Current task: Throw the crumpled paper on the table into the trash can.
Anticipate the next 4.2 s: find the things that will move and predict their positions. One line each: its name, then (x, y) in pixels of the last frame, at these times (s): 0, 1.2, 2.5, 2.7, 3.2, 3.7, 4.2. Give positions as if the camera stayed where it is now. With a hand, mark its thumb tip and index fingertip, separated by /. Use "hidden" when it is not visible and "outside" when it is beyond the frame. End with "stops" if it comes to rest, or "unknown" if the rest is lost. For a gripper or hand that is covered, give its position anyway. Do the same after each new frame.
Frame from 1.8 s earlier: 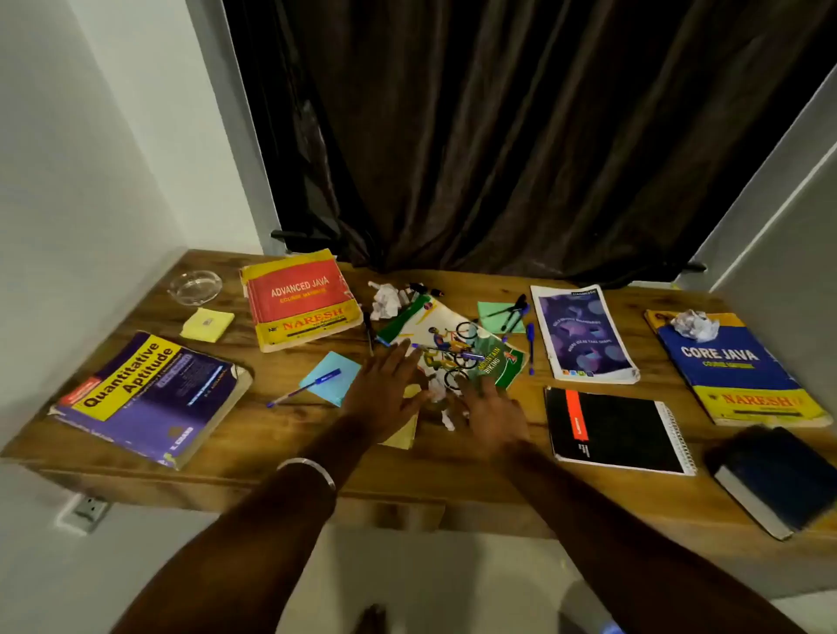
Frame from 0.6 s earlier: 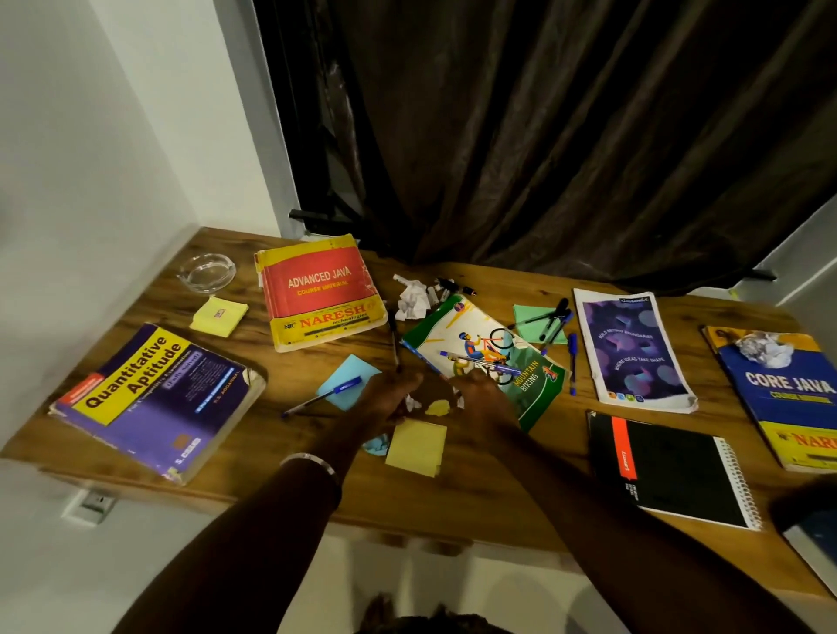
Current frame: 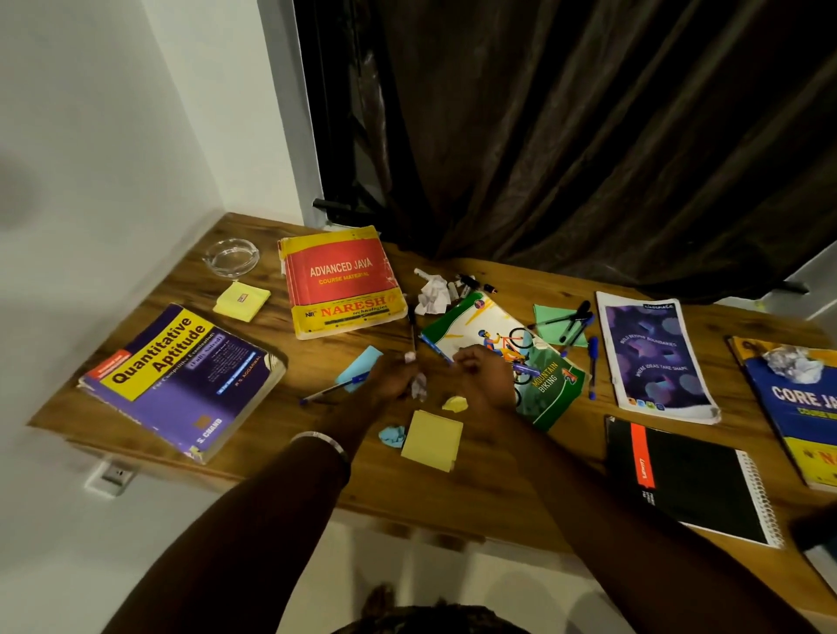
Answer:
small crumpled paper scraps: (417, 384) (361, 383) (383, 328) (398, 325) (455, 347) (513, 372) (620, 374)
crumpled white paper: (433, 294) (433, 294) (429, 283) (416, 297) (467, 336) (521, 367) (625, 368)
left hand: (419, 360)/(426, 383) (383, 364)/(384, 357) (393, 313)/(392, 313) (402, 312)/(405, 312) (474, 303)/(476, 326) (535, 344)/(534, 346) (648, 352)/(639, 358)
right hand: (459, 368)/(452, 362) (384, 428)/(384, 417) (420, 293)/(424, 295) (417, 299)/(421, 308) (465, 330)/(478, 319) (558, 354)/(555, 355) (686, 389)/(694, 388)

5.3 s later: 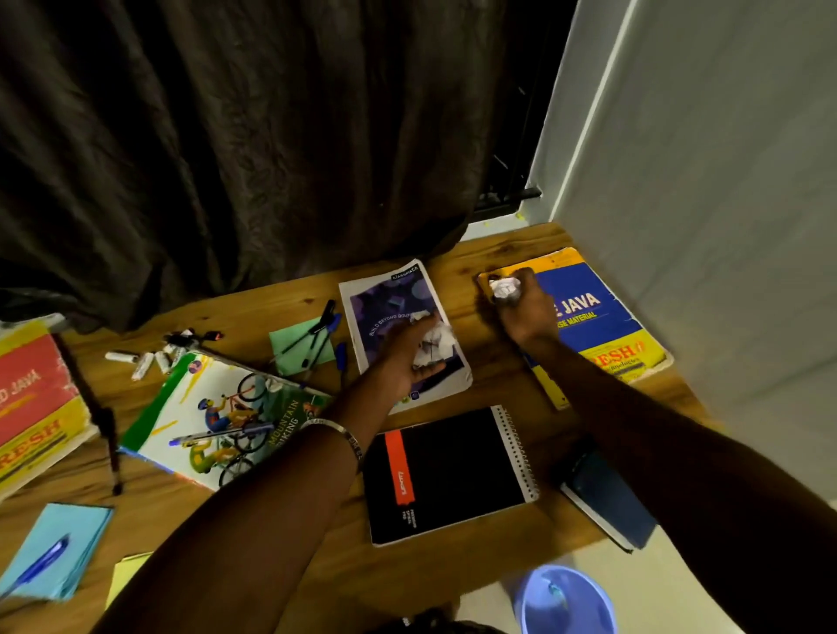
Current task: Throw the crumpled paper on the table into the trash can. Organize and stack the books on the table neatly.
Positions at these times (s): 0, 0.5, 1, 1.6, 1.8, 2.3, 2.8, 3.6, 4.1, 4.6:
small crumpled paper scraps: (429, 353) (470, 425) (572, 555) outside outside outside (551, 618) (548, 629) stops
crumpled white paper: (434, 344) (477, 415) (583, 550) outside outside outside (561, 623) stops
crumpled white paper ball: (505, 289) (493, 397) (632, 583) outside outside outside outside outside stops
left hand: (443, 315)/(438, 324) (481, 404)/(487, 409) (600, 571)/(626, 596) outside outside outside (586, 618)/(589, 632) outside outside/(696, 621) outside/(530, 593)
right hand: (498, 298)/(510, 280) (496, 396)/(489, 384) (655, 601)/(634, 567) outside outside outside outside outside outside outside

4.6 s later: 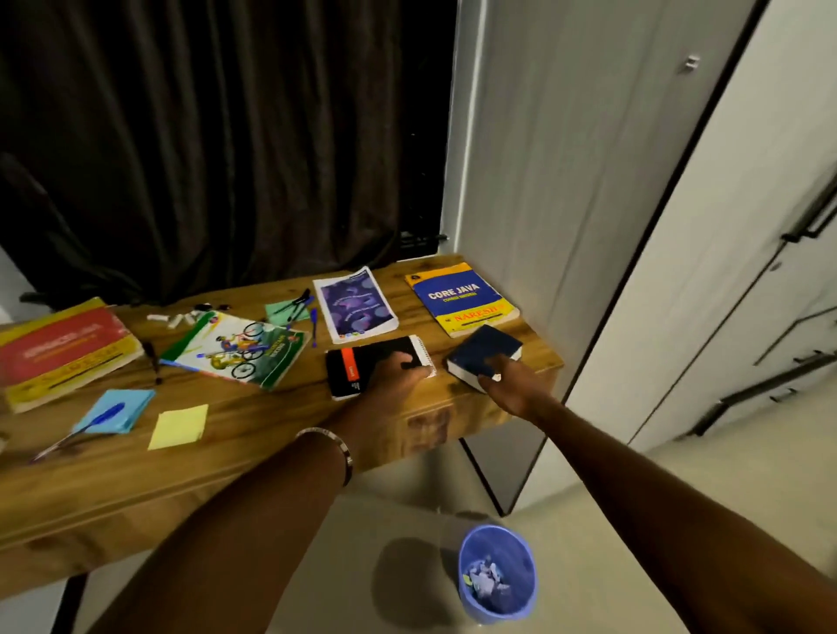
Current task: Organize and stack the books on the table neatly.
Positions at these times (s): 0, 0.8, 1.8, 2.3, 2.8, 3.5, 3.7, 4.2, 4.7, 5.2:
blue and yellow Core Java book: (460, 297) (460, 297) (460, 297) (458, 296) (446, 283) (451, 262) (449, 252) (444, 295) (436, 297) (463, 280)
left hand: (432, 367)/(412, 361) (370, 335)/(360, 336) (432, 282)/(429, 290) (446, 286)/(444, 287) (426, 273)/(425, 274) (421, 259)/(407, 253) (421, 249)/(410, 243) (418, 290)/(415, 280) (391, 284)/(391, 292) (346, 294)/(327, 307)
right hand: (481, 378)/(488, 364) (411, 335)/(415, 323) (464, 297)/(470, 292) (472, 297)/(496, 300) (465, 283)/(466, 288) (473, 273)/(478, 266) (475, 262)/(479, 258) (460, 277)/(462, 282) (447, 278)/(454, 274) (370, 300)/(372, 296)

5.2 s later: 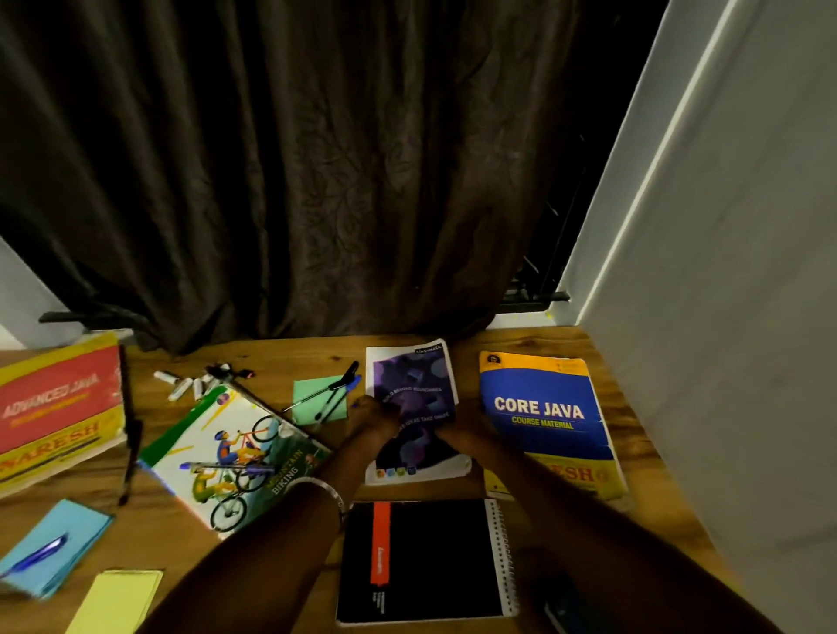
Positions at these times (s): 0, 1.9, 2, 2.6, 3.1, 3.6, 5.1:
purple and white notebook: (415, 409) (540, 428) stops
green Mountain Biking notebook: (235, 457) (235, 457) (235, 457) (235, 457) (235, 457) (236, 468) (120, 508)
blue ballpoint pen: (228, 467) (228, 467) (228, 467) (228, 467) (228, 467) (228, 467) (263, 456)
left hand: (401, 400)/(372, 405) (496, 432)/(497, 424) (485, 448)/(491, 418) (405, 422)/(395, 407) (239, 479)/(208, 476) (209, 490)/(207, 499) (64, 494)/(76, 487)
right hand: (433, 425)/(438, 410) (579, 464)/(577, 449) (573, 466)/(576, 451) (449, 434)/(452, 410) (322, 459)/(324, 439) (309, 458)/(318, 441) (281, 474)/(297, 456)

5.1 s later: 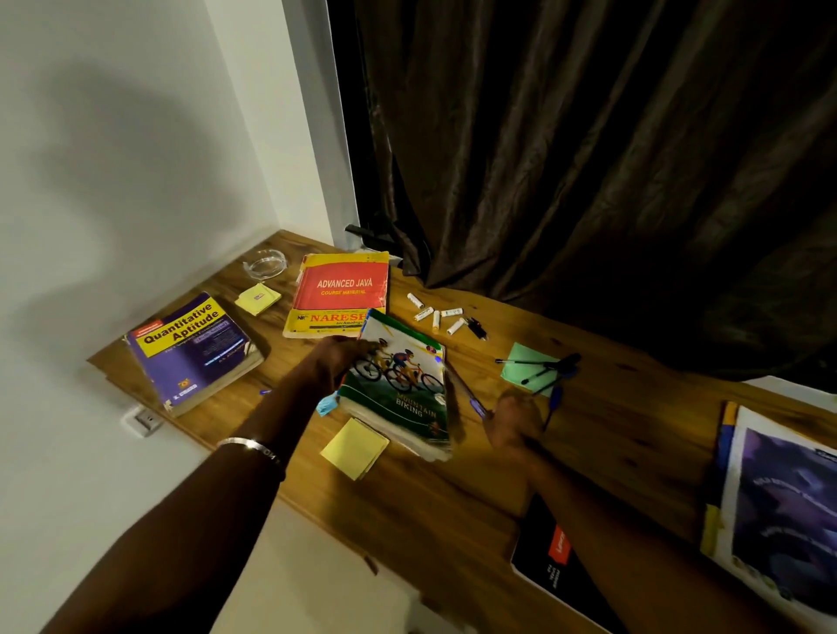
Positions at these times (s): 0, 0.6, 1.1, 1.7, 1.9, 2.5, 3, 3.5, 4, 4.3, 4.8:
green Mountain Biking notebook: (399, 380) (398, 331) (469, 341) (752, 467) outside outside outside outside stops
black spiral notepad with red stripe: (560, 562) (560, 562) (560, 562) (560, 562) (560, 562) (560, 562) (560, 562) (560, 562) (584, 568) (631, 521) (788, 543)
left hand: (369, 353)/(379, 352) (362, 322)/(366, 325) (430, 339)/(442, 336) (664, 447)/(673, 443) (740, 490)/(754, 482) (759, 538)/(769, 488) (740, 516)/(729, 488) (656, 571)/(655, 519) (652, 551)/(643, 542) (679, 476)/(664, 464) (783, 530)/(783, 515)
right hand: (487, 418)/(500, 410) (477, 346)/(437, 374) (502, 356)/(506, 353) (784, 494)/(782, 489) outside outside outside (680, 589)/(727, 591) (665, 574)/(702, 567) (744, 539)/(770, 552) outside

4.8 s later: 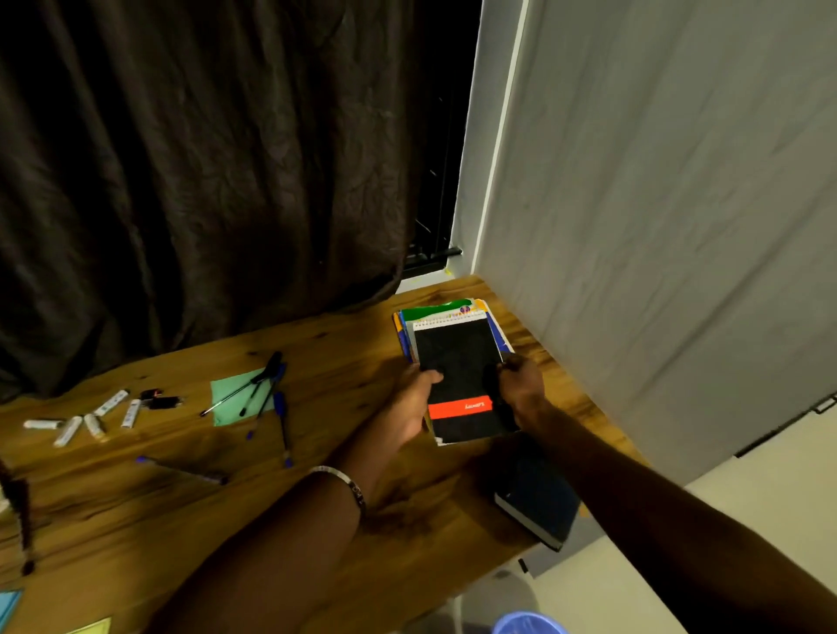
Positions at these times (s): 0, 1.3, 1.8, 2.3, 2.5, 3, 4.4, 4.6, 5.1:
black spiral notepad with red stripe: (463, 378) (451, 366) (451, 366) (451, 366) (451, 366) hidden hidden hidden hidden
left hand: (445, 379)/(442, 369) (395, 388)/(376, 370) (263, 435)/(225, 417) outside outside outside outside outside outside
right hand: (498, 368)/(499, 355) (421, 388)/(426, 358) (324, 414)/(335, 371) (106, 549)/(123, 473) outside outside outside outside outside

